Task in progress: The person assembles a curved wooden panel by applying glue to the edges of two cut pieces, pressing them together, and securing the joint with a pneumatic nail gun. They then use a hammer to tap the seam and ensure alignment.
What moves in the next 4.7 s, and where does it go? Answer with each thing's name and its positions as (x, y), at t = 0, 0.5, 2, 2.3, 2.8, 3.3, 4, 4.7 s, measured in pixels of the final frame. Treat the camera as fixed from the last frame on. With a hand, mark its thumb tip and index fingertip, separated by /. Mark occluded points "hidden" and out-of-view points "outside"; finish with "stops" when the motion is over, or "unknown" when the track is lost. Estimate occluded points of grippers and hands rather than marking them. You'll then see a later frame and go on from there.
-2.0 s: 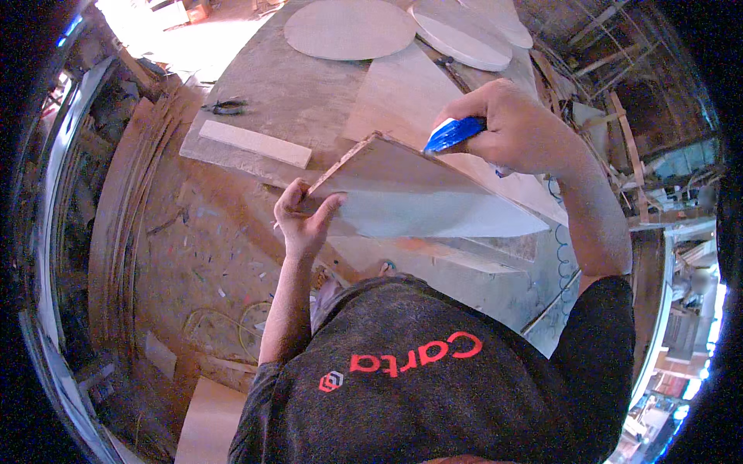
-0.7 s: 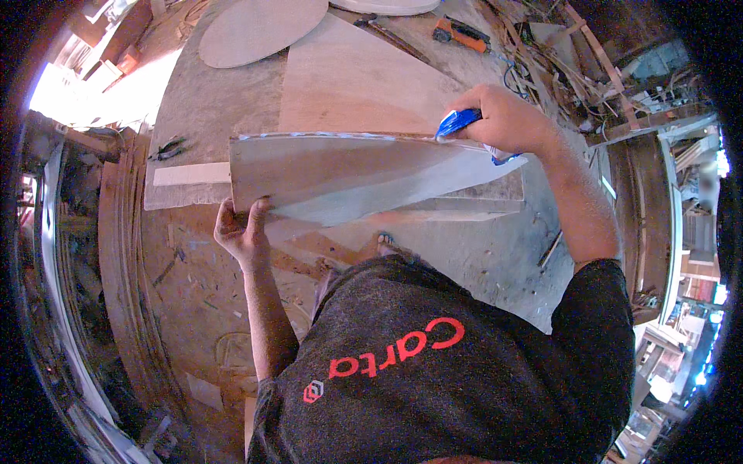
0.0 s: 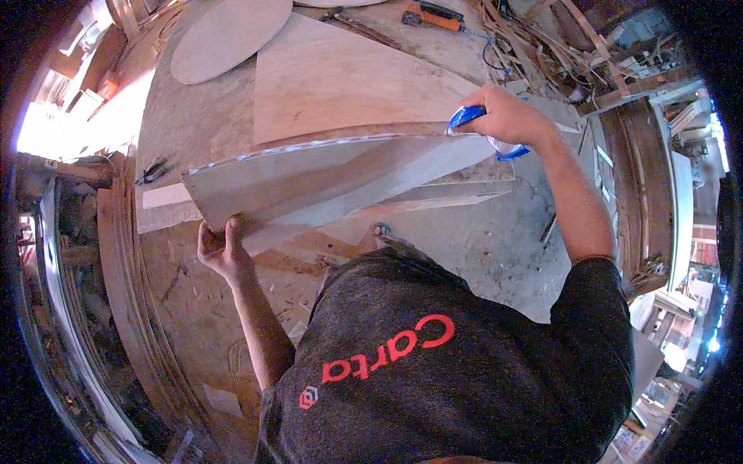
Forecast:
plywood piece with rounded end: (325, 180) (325, 182) (329, 189) (328, 190) (340, 192) (353, 208) (352, 200) (357, 192)
blue and white glue pouch: (478, 118) (504, 134) (536, 149) (523, 123) (433, 43) stops
left hand: (231, 218)/(223, 213) (230, 218)/(222, 218) (219, 225)/(211, 220) (217, 234)/(217, 234) (232, 249)/(245, 264) (264, 218)/(272, 231) (270, 211)/(267, 217) (265, 208)/(261, 212)
right hand: (459, 133)/(467, 122) (482, 136)/(487, 132) (514, 135)/(522, 135) (501, 103)/(509, 105) (502, 119)/(500, 119) (460, 215)/(467, 207) (447, 201)/(457, 195) (444, 199)/(452, 193)

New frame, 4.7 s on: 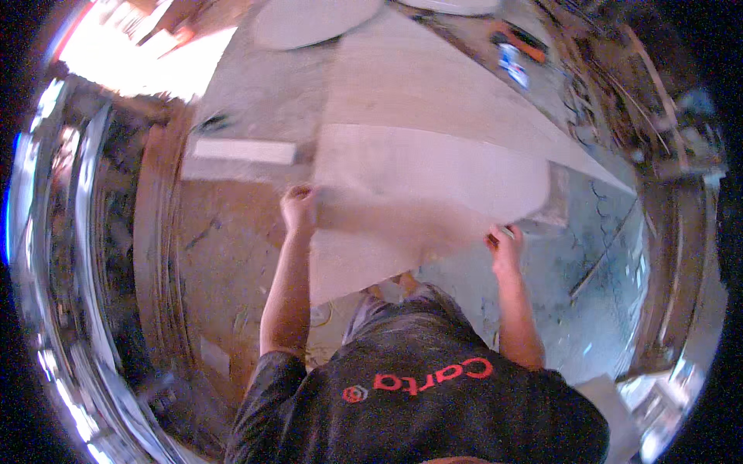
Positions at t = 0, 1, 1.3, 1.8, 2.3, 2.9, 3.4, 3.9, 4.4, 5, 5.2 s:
plywood piece with rounded end: (409, 197) (420, 200) (423, 187) (437, 194) (435, 191) (433, 197) (412, 205) (411, 208) (417, 208) (421, 203) (415, 202)
orange pneumatic nail gun: (520, 41) (520, 41) (520, 41) (515, 38) (559, 51) (658, 182) (536, 139) (531, 139) (529, 139) (524, 124) (500, 125)
left hand: (314, 189)/(309, 192) (443, 179)/(446, 124) (450, 180)/(447, 125) (448, 189)/(444, 135) (451, 186)/(442, 131) (442, 182)/(444, 129) (449, 182)/(451, 125) (452, 184)/(452, 125) (451, 184)/(452, 126) (428, 164)/(407, 111) (393, 168)/(370, 120)
right hand: (491, 226)/(500, 222) (467, 231)/(459, 240) (479, 232)/(475, 248) (529, 61)/(532, 54) (558, 64)/(558, 50) (658, 195)/(662, 178) (543, 163)/(545, 152) (542, 159)/(542, 149) (540, 158)/(541, 148) (532, 146)/(532, 133) (510, 149)/(509, 135)

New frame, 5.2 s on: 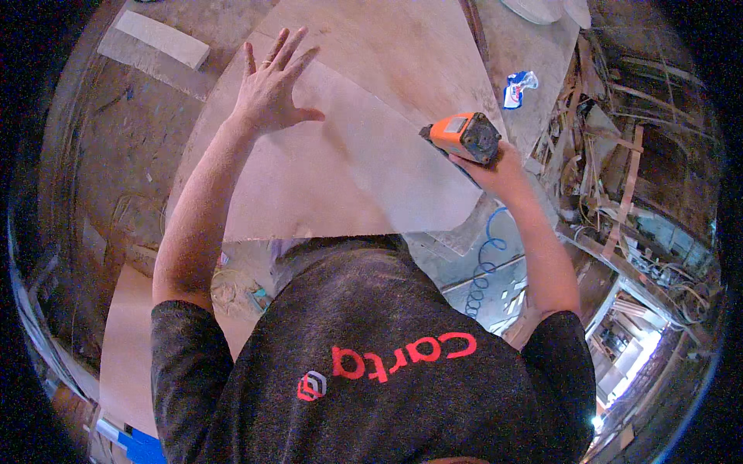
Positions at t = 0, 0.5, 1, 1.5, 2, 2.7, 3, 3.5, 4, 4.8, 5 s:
orange pneumatic nail gun: (464, 137) (448, 125) (445, 118) (403, 85) (408, 86) (317, 27) (304, 20) (305, 21) (345, 41) (372, 63) (371, 64)
left hand: (315, 111)/(321, 47) (302, 97)/(305, 31) (300, 93)/(299, 26) (291, 88)/(294, 25) (298, 90)/(284, 16) (293, 86)/(287, 21) (297, 85)/(288, 27) (290, 80)/(288, 31) (280, 74)/(286, 30) (289, 87)/(283, 29) (283, 70)/(281, 27)
right hand: (457, 162)/(466, 146) (449, 155)/(459, 139) (449, 149)/(461, 133) (414, 120)/(422, 104) (422, 120)/(429, 102) (342, 61)/(355, 44) (330, 51)/(338, 35) (332, 53)/(337, 33) (370, 71)/(376, 50) (395, 94)/(400, 76) (394, 94)/(398, 76)

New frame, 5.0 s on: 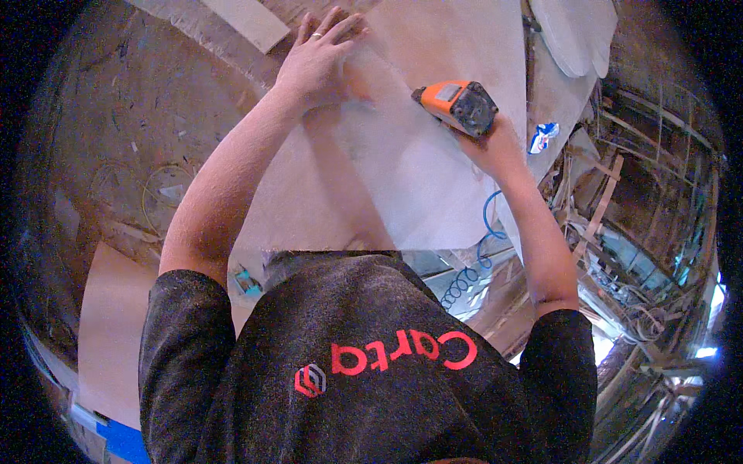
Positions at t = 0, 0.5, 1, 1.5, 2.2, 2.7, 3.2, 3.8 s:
plywood piece with rounded end: (346, 174) (361, 172) (377, 166) (377, 166) (377, 166) (377, 166) (371, 160) (482, 328)
triangular plywood piece: (459, 49) (459, 49) (459, 49) (459, 49) (459, 49) (459, 49) (483, 90) (559, 210)
orange pneumatic nail gun: (457, 108) (538, 203) (581, 178) (564, 100) (570, 117) stops
left hand: (355, 75)/(365, 27) (354, 76)/(362, 25) (288, 185)/(256, 165) (291, 244)/(257, 238) (311, 245)/(305, 228) (257, 256)/(240, 243) (325, 276)/(306, 260) (456, 341)/(499, 336)
right hand: (457, 131)/(462, 115) (529, 211)/(527, 199) (572, 188)/(584, 168) (545, 99)/(561, 86) (486, 240)/(484, 238) (507, 230)/(490, 225) (513, 211)/(504, 208) (568, 301)/(574, 290)

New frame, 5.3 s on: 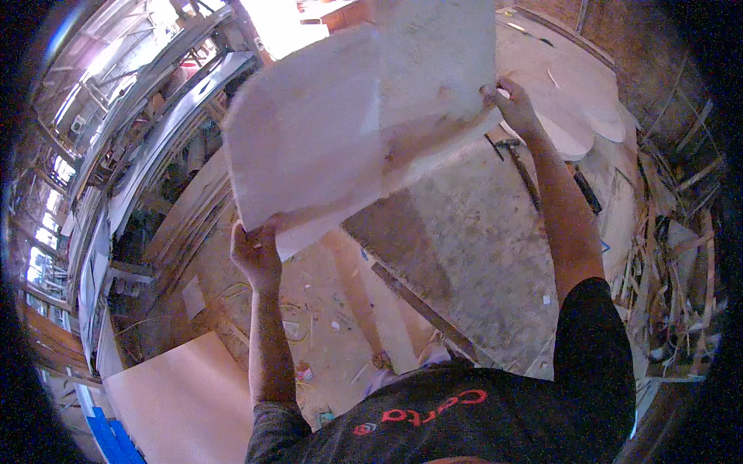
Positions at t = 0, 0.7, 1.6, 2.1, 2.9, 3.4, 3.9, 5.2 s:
plywood piece with rounded end: (304, 145) (354, 264) (394, 331) (400, 322) (415, 318) (378, 321) (370, 335) (414, 331)
triangular plywood piece: (435, 70) (494, 250) (497, 282) (518, 273) (518, 266) (493, 288) (510, 293) (544, 297)
orange pneumatic nail gun: (586, 191) (586, 191) (586, 191) (586, 191) (586, 191) (586, 191) (590, 178) (569, 378)
left hand: (272, 220)/(264, 218) (302, 245)/(299, 252) (367, 301)/(363, 307) (374, 287)/(366, 293) (359, 350)/(351, 356) (343, 381)/(334, 383) (339, 383)/(327, 392) (367, 382)/(351, 390)
right hand: (486, 89)/(488, 93) (543, 189)/(550, 193) (502, 228)/(519, 229) (501, 355)/(506, 323) (508, 378)/(508, 351) (575, 229)/(579, 221) (591, 188)/(594, 180) (564, 381)/(573, 371)

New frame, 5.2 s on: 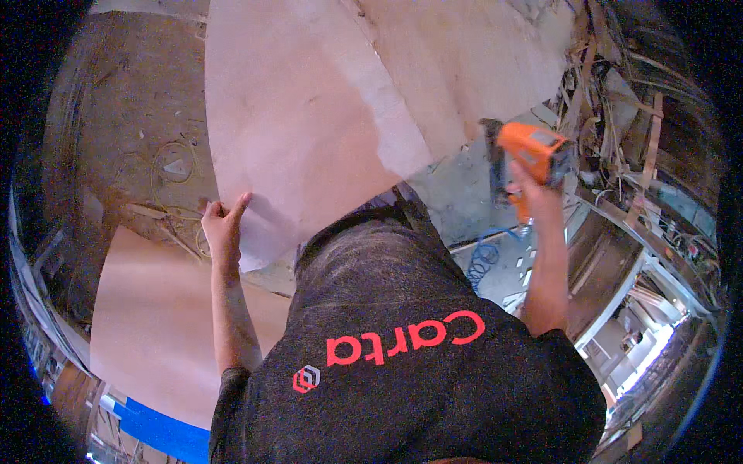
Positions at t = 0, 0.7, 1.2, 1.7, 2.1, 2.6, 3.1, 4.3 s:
plywood piece with rounded end: (302, 116) (309, 120) (310, 124) (312, 128) (320, 123) stops
triangular plywood piece: (464, 58) (481, 59) (478, 59) (477, 60) (485, 59) (474, 57) (478, 49) (462, 32)
orange pneumatic nail gun: (526, 157) (479, 161) (481, 158) (481, 159) (491, 154) (481, 157) (497, 155) (464, 102)
left hand: (247, 196)/(234, 216) (252, 194)/(245, 202) (253, 199)/(247, 201) (255, 199)/(249, 204) (262, 194)/(255, 200) (261, 196)/(254, 205) (261, 197)/(252, 206) (258, 207)/(250, 217)
right hand: (516, 160)/(525, 149) (461, 168)/(475, 149) (463, 169)/(477, 148) (463, 169)/(477, 150) (471, 165)/(487, 148) (467, 167)/(479, 148) (479, 161)/(489, 151) (454, 121)/(463, 104)

